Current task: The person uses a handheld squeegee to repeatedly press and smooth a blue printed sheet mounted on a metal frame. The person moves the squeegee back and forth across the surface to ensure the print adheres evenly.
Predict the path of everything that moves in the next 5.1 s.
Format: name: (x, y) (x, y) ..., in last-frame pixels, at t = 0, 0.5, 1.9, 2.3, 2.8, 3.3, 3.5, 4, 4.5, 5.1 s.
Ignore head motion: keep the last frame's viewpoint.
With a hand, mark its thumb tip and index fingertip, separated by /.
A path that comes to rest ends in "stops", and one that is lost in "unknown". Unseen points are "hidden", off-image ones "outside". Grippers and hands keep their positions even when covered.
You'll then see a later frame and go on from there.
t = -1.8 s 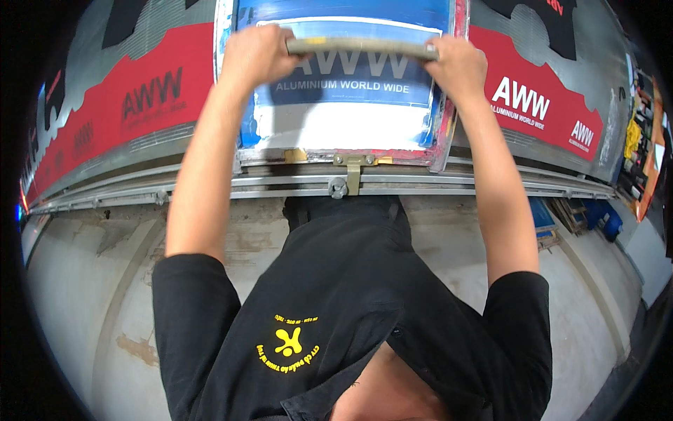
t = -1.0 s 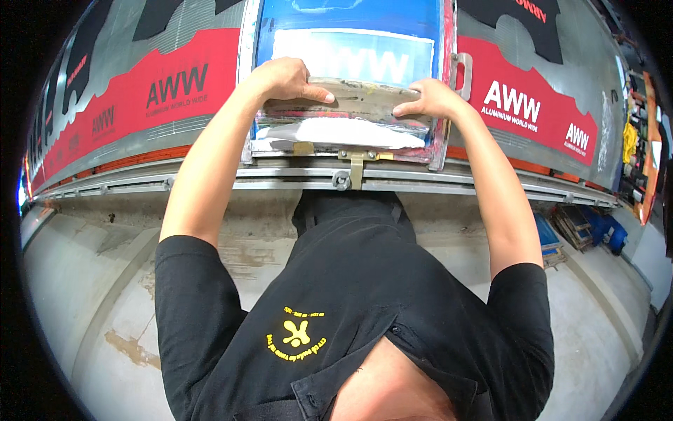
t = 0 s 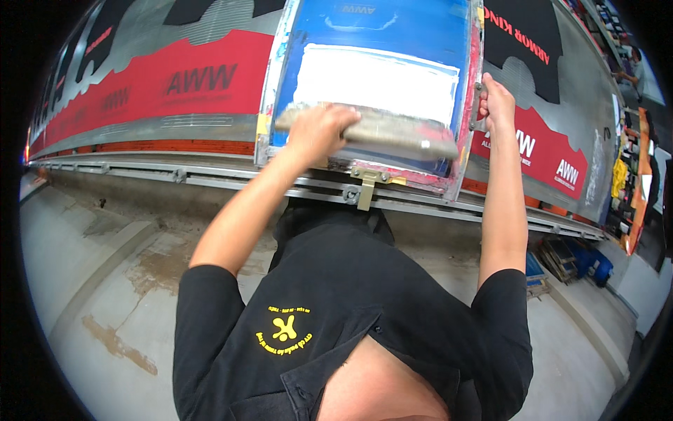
wooden squeegee: (370, 131) (297, 138) (285, 49) (280, 48) (264, 122) (254, 131) (271, 62) (272, 83) (277, 48) (263, 124)
metal printing frame with blue screen: (379, 68) (308, 51) (284, 61) (277, 62) stops
left hand: (341, 131)/(356, 116) (270, 143)/(286, 123) (264, 55)/(267, 48) (243, 54)/(234, 50) (220, 128)/(224, 111) (210, 136)/(215, 123) (233, 71)/(229, 67) (233, 87)/(229, 80) (241, 59)/(232, 56) (226, 125)/(224, 114)
right hand: (486, 74)/(480, 80) (429, 57)/(432, 59) (372, 60)/(374, 69) (315, 62)/(331, 56) (314, 134)/(310, 118) (309, 143)/(306, 126) (318, 69)/(328, 62) (322, 91)/(324, 81) (317, 57)/(333, 53) (311, 126)/(314, 117)

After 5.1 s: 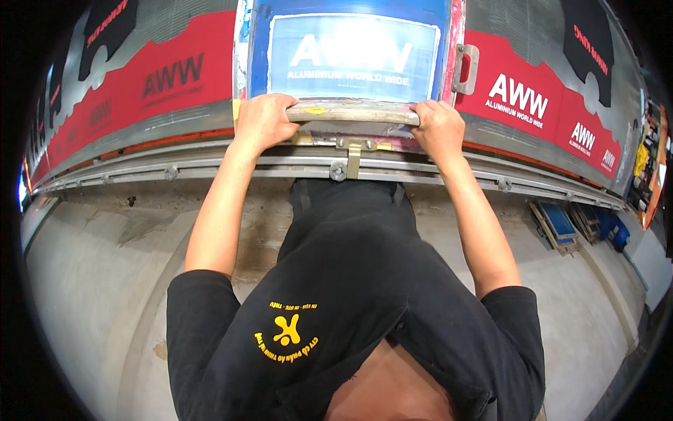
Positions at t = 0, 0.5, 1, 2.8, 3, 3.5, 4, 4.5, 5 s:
wooden squeegee: (352, 113) (353, 91) (361, 11) (337, 31) (342, 13) (333, 50) (327, 129) (340, 14) (331, 87)
metal printing frame with blue screen: (352, 37) (352, 37) (352, 37) (328, 27) stops
left hand: (299, 115)/(291, 101) (328, 99)/(290, 88) (334, 20)/(312, 6) (310, 38)/(320, 31) (316, 23)/(315, 10) (296, 62)/(273, 53) (282, 142)/(278, 117) (300, 28)/(279, 24) (287, 97)/(279, 82)
right hand: (411, 117)/(417, 108) (393, 107)/(416, 92) (485, 47)/(485, 52) (437, 32)/(437, 34) (438, 29)/(442, 30) (380, 58)/(389, 50) (387, 137)/(379, 120) (388, 26)/(403, 21) (387, 91)/(386, 78)

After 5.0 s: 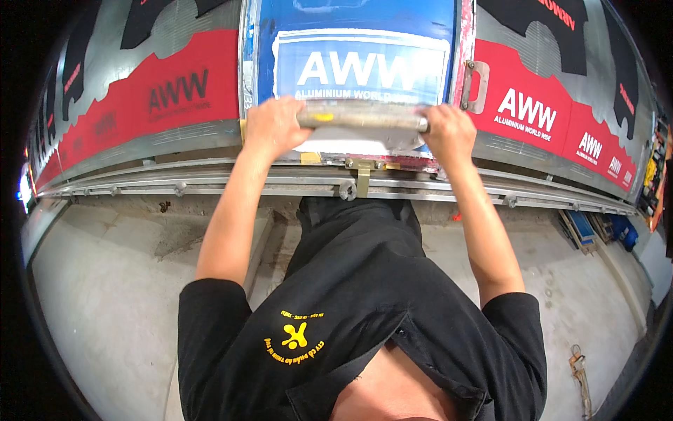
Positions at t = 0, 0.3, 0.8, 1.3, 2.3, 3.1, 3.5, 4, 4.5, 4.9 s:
wooden squeegee: (360, 117) (368, 63) (367, 76) (361, 112) (369, 35) (317, 139) (324, 152) (323, 146) (331, 57) (333, 54)
metal printing frame with blue screen: (357, 51) (357, 51) (357, 51) (357, 51) (359, 45) (313, 40) (330, 70) (334, 73) (320, 69) (316, 72)
left hand: (309, 126)/(299, 107) (320, 73)/(296, 65) (320, 88)/(303, 78) (333, 126)/(298, 107) (344, 48)/(354, 34) (286, 156)/(304, 128) (283, 165)/(300, 139) (276, 157)/(293, 138) (307, 65)/(311, 56) (288, 69)/(273, 58)
right hand: (422, 124)/(422, 111) (423, 77)/(441, 71) (423, 91)/(431, 78) (399, 133)/(425, 111) (494, 49)/(490, 53) (438, 39)/(436, 41) (423, 72)/(427, 74) (419, 63)/(425, 63) (443, 70)/(434, 73) (375, 66)/(394, 56)

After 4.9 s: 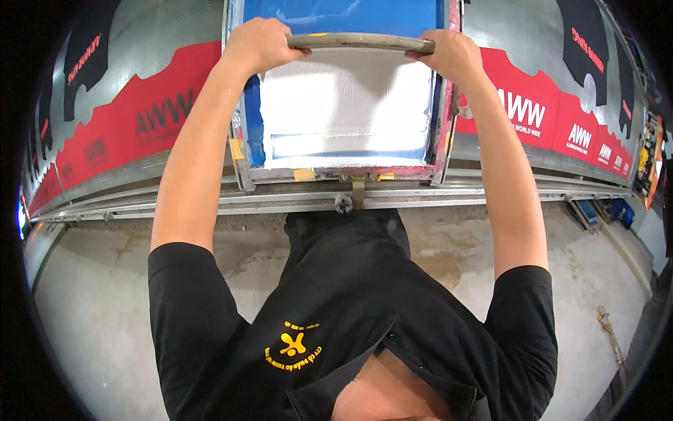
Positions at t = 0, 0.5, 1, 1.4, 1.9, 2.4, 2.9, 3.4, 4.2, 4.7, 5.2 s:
wooden squeegee: (357, 41) (347, 143) (351, 114) (355, 36) (351, 114) (358, 72) (357, 124) (361, 79) (350, 145) (321, 158) (320, 165)
metal printing frame with blue screen: (344, 63) (344, 63) (344, 63) (344, 63) (344, 63) (344, 63) (344, 63) (344, 63) (342, 51) (312, 45) (312, 70)
left hand: (304, 58)/(282, 47) (292, 158)/(287, 134) (296, 125)/(278, 118) (305, 47)/(284, 42) (298, 121)/(284, 113) (306, 84)/(291, 75) (332, 138)/(293, 123) (331, 86)/(285, 73) (317, 155)/(331, 135) (285, 173)/(297, 149) (282, 181)/(295, 159)
right hand: (406, 55)/(423, 45) (409, 153)/(404, 134) (419, 122)/(421, 112) (407, 48)/(427, 40) (409, 117)/(420, 111) (415, 81)/(428, 74) (395, 140)/(423, 122) (479, 58)/(479, 71) (493, 39)/(491, 46) (451, 43)/(448, 42) (421, 57)/(427, 58)

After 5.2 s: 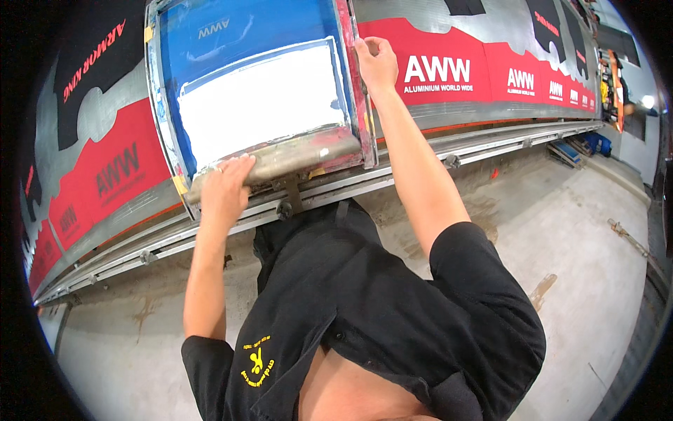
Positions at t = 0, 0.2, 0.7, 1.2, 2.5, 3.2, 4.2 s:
wooden squeegee: (276, 163) (263, 122) (259, 59) (274, 115) (274, 91) (268, 58) (284, 119)
left hand: (242, 185)/(251, 161) (237, 141)/(240, 125) (227, 81)/(216, 75) (241, 140)/(224, 131) (234, 113)/(220, 111) (233, 79)/(214, 81) (258, 136)/(227, 131)
right hand: (359, 42)/(368, 43) (361, 42)/(366, 42) (350, 32)/(358, 29) (320, 102)/(325, 96) (324, 80)/(333, 73) (312, 53)/(330, 40) (332, 90)/(348, 79)

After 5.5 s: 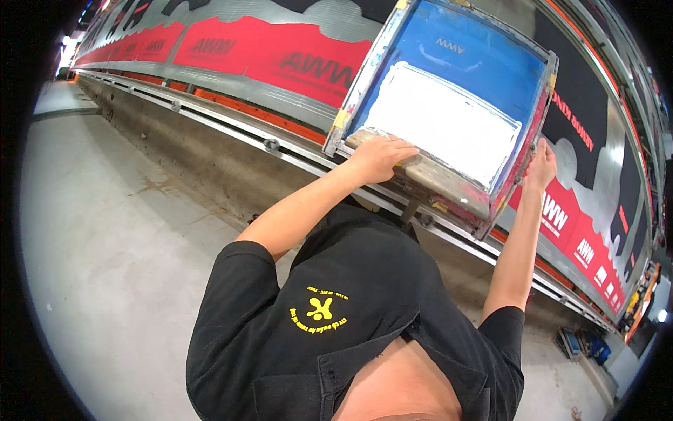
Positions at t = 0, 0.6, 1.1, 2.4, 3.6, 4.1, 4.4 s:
wooden squeegee: (421, 172) (419, 172) (456, 93) (416, 168) (454, 92) (423, 153) (426, 154)
metal printing frame with blue screen: (452, 100) (451, 97) (437, 98) (440, 103) stops
left hand: (389, 165)/(411, 153) (388, 161)/(409, 151) (434, 89)/(437, 81) (373, 154)/(368, 138) (423, 83)/(404, 70) (388, 139)/(383, 126) (402, 152)/(379, 132)
right hand: (539, 138)/(535, 140) (521, 137)/(519, 136) (512, 141)/(509, 143) (459, 197)/(462, 182) (479, 115)/(491, 117) (461, 171)/(465, 167) (446, 176)/(464, 174)

